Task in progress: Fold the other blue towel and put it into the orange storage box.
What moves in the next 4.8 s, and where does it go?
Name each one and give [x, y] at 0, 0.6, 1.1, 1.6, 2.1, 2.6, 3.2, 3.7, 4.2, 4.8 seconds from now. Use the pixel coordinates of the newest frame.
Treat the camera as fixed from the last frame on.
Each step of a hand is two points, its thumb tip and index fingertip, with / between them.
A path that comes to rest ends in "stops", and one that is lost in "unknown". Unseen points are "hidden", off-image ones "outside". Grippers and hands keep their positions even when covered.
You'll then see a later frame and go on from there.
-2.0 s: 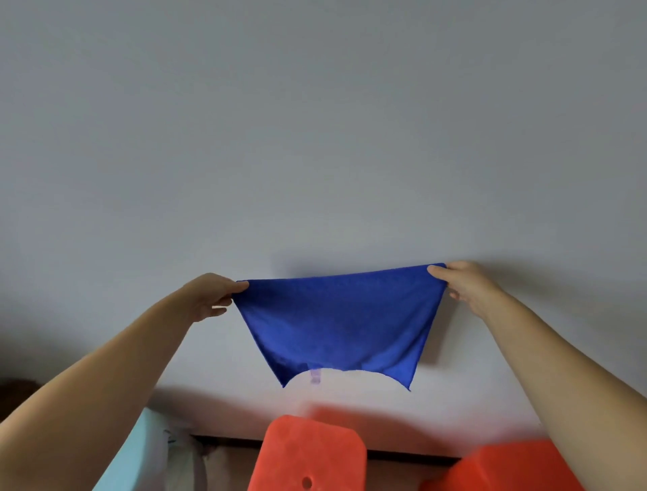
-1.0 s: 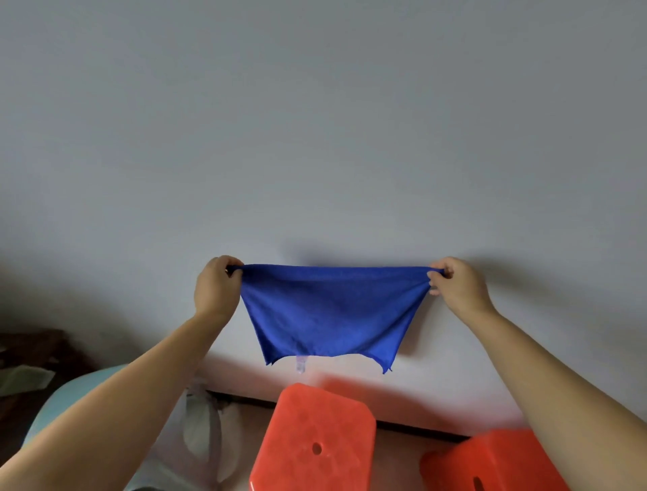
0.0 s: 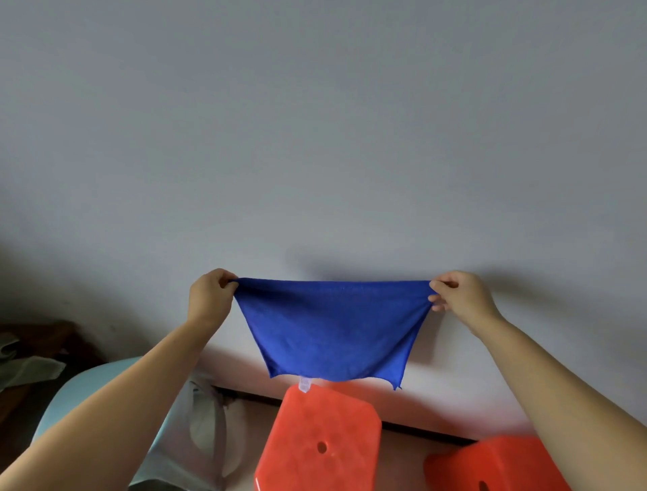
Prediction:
blue towel: [334, 328] [328, 323] [325, 430] [320, 445] [321, 449] [343, 428] [311, 431] [315, 437] [352, 397] outside
left hand: [229, 283]/[235, 280] [240, 300]/[243, 294] [237, 473]/[243, 464] [249, 429]/[255, 422] [262, 440]/[263, 460] [288, 433]/[285, 434] [275, 430]/[287, 446] [291, 440]/[287, 444] [324, 389]/[325, 388] [518, 442]/[517, 440]
right hand: [435, 283]/[431, 285] [419, 294]/[419, 299] [418, 452]/[417, 454] [385, 411]/[385, 413] [372, 437]/[373, 441] [387, 416]/[390, 412] [307, 434]/[307, 430] [332, 437]/[335, 435] [375, 401]/[371, 389] outside

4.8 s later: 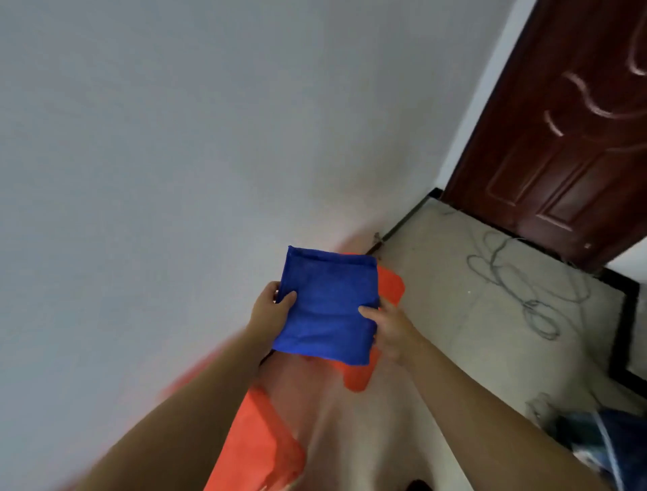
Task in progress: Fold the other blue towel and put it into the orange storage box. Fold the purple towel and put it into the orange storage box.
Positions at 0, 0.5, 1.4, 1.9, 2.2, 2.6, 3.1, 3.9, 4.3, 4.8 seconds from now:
blue towel: [328, 305] outside outside outside outside outside hidden hidden hidden hidden
left hand: [292, 295]/[292, 294] [636, 352]/[632, 346] outside unknown
right hand: [357, 309]/[353, 293] outside outside unknown

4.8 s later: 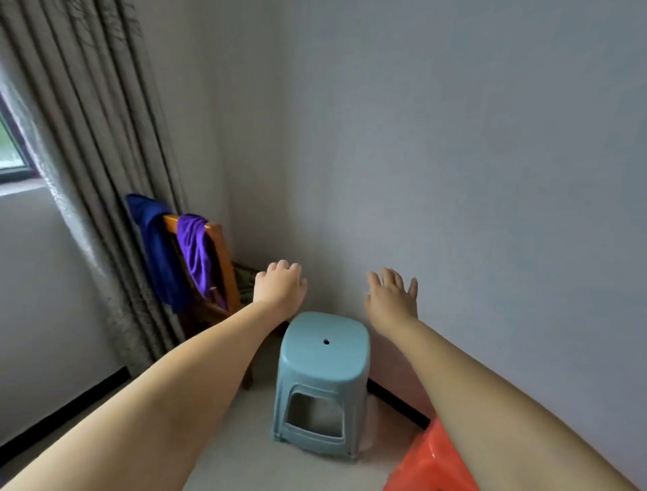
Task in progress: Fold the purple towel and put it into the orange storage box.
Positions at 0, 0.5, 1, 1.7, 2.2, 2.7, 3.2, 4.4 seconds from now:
purple towel: [197, 253] [197, 253] [197, 253] [196, 231] [240, 200] [264, 209] [269, 218] [279, 195]
left hand: [302, 277]/[297, 274] [204, 234]/[196, 235] [179, 204]/[177, 209] [207, 198]/[206, 202] [245, 166]/[251, 156] [253, 169]/[262, 178] [276, 174]/[279, 177] [249, 161]/[251, 158]
right hand: [370, 293]/[370, 276] [262, 229]/[259, 216] [212, 216]/[221, 224] [209, 211]/[207, 211] [255, 181]/[242, 182] [287, 184]/[277, 183] [292, 185]/[279, 188] [319, 174]/[324, 177]

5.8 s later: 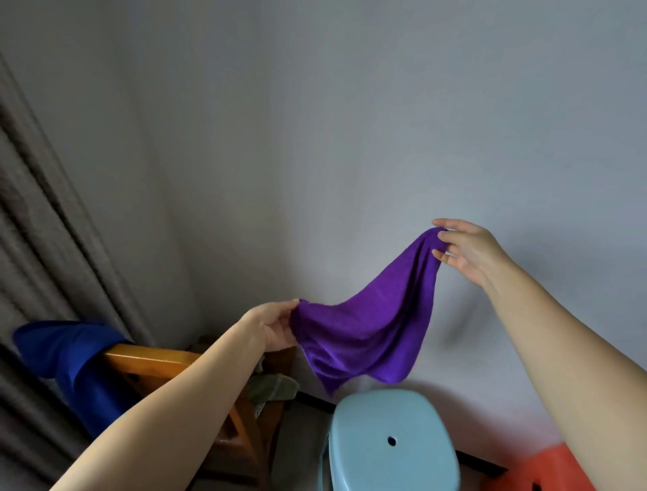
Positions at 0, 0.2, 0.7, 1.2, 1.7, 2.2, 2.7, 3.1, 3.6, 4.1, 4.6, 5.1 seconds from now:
purple towel: [374, 326] [367, 315] [369, 311] [410, 325] [437, 333] [419, 315] [428, 327] [423, 323] [414, 320] [397, 438] [387, 447] [387, 449]
left hand: [302, 307]/[306, 310] [280, 271]/[281, 272] [273, 241]/[274, 236] [310, 265]/[312, 270] [346, 315]/[340, 318] [329, 266]/[326, 269] [340, 262]/[346, 262] [337, 275]/[341, 271] [335, 297]/[337, 296] [318, 439]/[321, 436] [325, 402]/[324, 400] [330, 427]/[331, 438]
right hand: [436, 239]/[430, 223] [457, 244]/[451, 227] [473, 284]/[462, 269] [516, 261]/[510, 258] [523, 249]/[514, 242] [531, 278]/[527, 272] [546, 286]/[542, 284] [521, 285]/[522, 284] [512, 323]/[513, 323] outside/[499, 490] [453, 423]/[451, 420] [446, 448]/[454, 463]

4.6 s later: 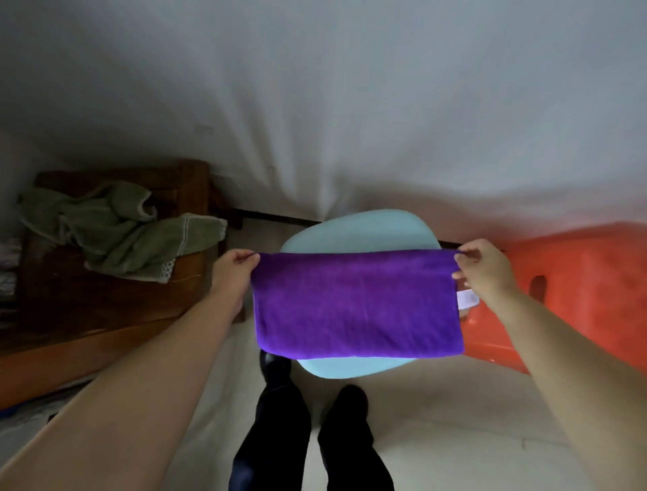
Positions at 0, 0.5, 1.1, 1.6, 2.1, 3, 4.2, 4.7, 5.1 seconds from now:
purple towel: [357, 304] [358, 303] [362, 292] [326, 281] [321, 289] hidden hidden hidden outside
left hand: [258, 256]/[257, 252] [271, 291]/[275, 302] [279, 269]/[280, 282] [260, 255]/[283, 275] [290, 267]/[288, 277] outside unknown
right hand: [460, 256]/[458, 251] [444, 289]/[451, 301] [438, 276]/[440, 275] [281, 263]/[290, 255] [344, 284]/[355, 288] outside unknown

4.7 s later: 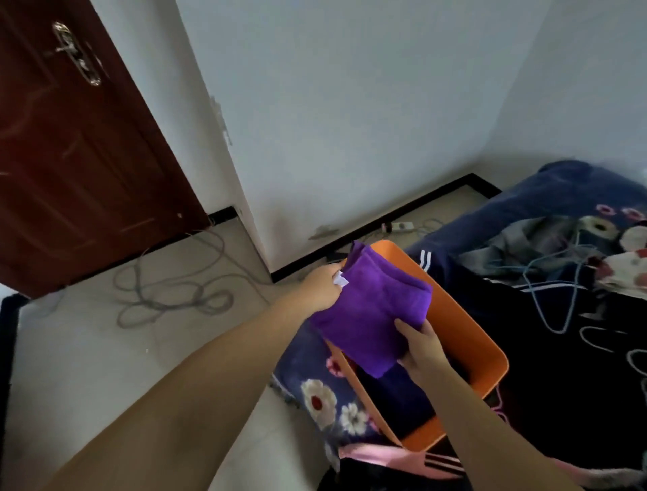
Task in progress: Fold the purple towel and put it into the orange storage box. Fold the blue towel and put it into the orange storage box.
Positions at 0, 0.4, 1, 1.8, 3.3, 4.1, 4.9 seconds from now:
purple towel: [372, 309] [375, 308] [366, 311] [350, 441] hidden hidden hidden
left hand: [341, 281]/[343, 283] [356, 279]/[361, 274] [328, 275]/[336, 263] outside unknown
right hand: [392, 324]/[397, 309] [380, 326]/[387, 317] [388, 304]/[398, 299] outside unknown

